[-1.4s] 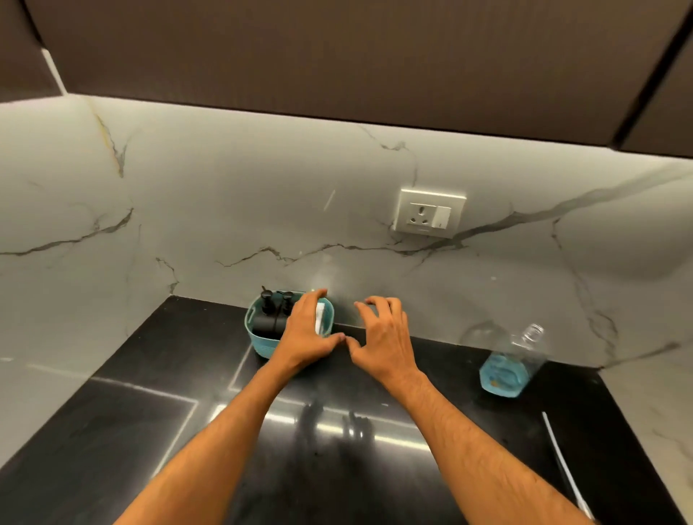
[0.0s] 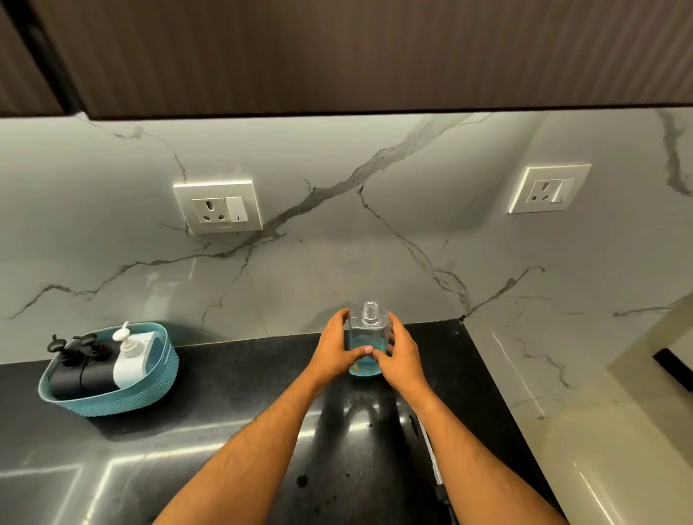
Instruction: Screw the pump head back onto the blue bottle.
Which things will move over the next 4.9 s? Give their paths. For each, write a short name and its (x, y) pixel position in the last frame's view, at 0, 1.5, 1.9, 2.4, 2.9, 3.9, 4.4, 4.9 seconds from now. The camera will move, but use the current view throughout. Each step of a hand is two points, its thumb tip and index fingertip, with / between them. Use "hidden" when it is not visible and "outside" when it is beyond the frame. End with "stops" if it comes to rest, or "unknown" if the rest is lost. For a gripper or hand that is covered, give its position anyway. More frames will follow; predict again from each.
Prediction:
clear bottle with blue liquid: (368, 340) (313, 454) (317, 474) (319, 473) (308, 454) (293, 438) stops
black pump head with white tube: (442, 490) (442, 490) (439, 482) (437, 473) (419, 381) (348, 288) (307, 330) (305, 378)
left hand: (377, 349)/(349, 313) (331, 458)/(313, 407) (338, 471)/(318, 420) (338, 472)/(318, 421) (329, 455)/(310, 403) (314, 435)/(294, 391) (319, 434)/(298, 387) (320, 431)/(299, 385)
right hand: (368, 352)/(385, 313) (341, 463)/(354, 412) (422, 488)/(449, 473) (426, 483)/(442, 469) (394, 387)/(419, 373) (329, 307)/(357, 279) (289, 349)/(306, 325) (291, 403)/(303, 373)

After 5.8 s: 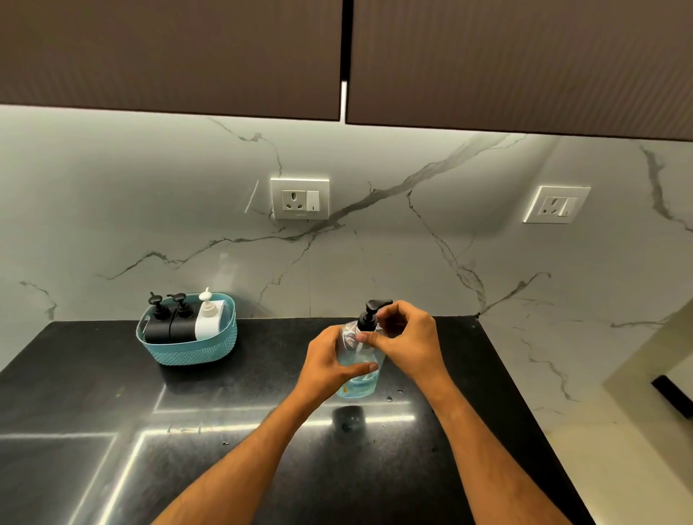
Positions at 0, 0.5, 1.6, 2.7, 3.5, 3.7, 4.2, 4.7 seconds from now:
clear bottle with blue liquid: (360, 362) (360, 362) (366, 360) (373, 361) (376, 359) (375, 358) (375, 357) (384, 348)
black pump head with white tube: (369, 318) (369, 319) (373, 313) (382, 314) (387, 314) (386, 314) (387, 314) (395, 307)
left hand: (376, 361)/(357, 331) (374, 363)/(356, 331) (381, 360)/(363, 328) (388, 361)/(372, 328) (391, 360)/(374, 326) (391, 358)/(375, 326) (394, 356)/(377, 328) (404, 346)/(382, 321)
right hand: (359, 335)/(376, 317) (364, 334)/(369, 304) (361, 331)/(373, 303) (369, 330)/(376, 303) (372, 330)/(373, 304) (371, 327)/(378, 307) (368, 321)/(381, 307) (380, 320)/(396, 294)

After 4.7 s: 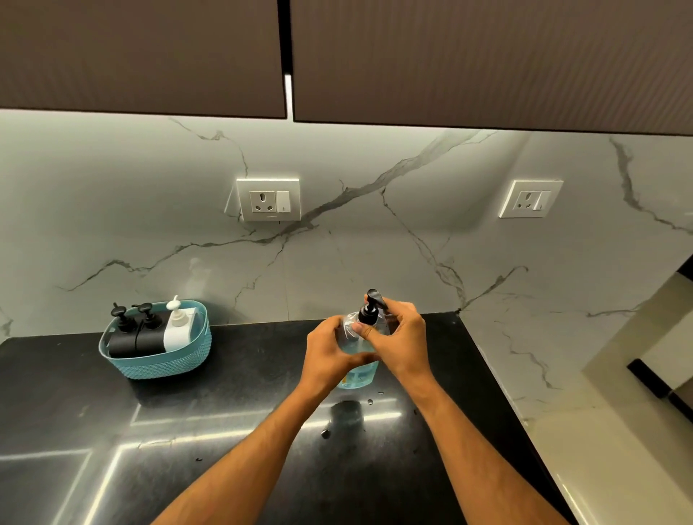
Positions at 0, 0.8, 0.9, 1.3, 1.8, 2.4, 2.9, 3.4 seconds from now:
clear bottle with blue liquid: (360, 353) (390, 315) (390, 312) (387, 305) stops
black pump head with white tube: (369, 311) (394, 278) (394, 277) stops
left hand: (379, 350)/(358, 325) (389, 321)/(382, 299) (390, 317)/(382, 295) (387, 311)/(380, 289) (386, 311)/(377, 285) (383, 309)/(376, 284) (383, 310)/(375, 286) (381, 303)/(366, 276)
right hand: (353, 325)/(370, 297) (374, 303)/(403, 281) (375, 300)/(404, 279) (373, 297)/(402, 278) (375, 295)/(402, 279) (376, 294)/(397, 277) (378, 292)/(397, 277) (380, 292)/(406, 275)

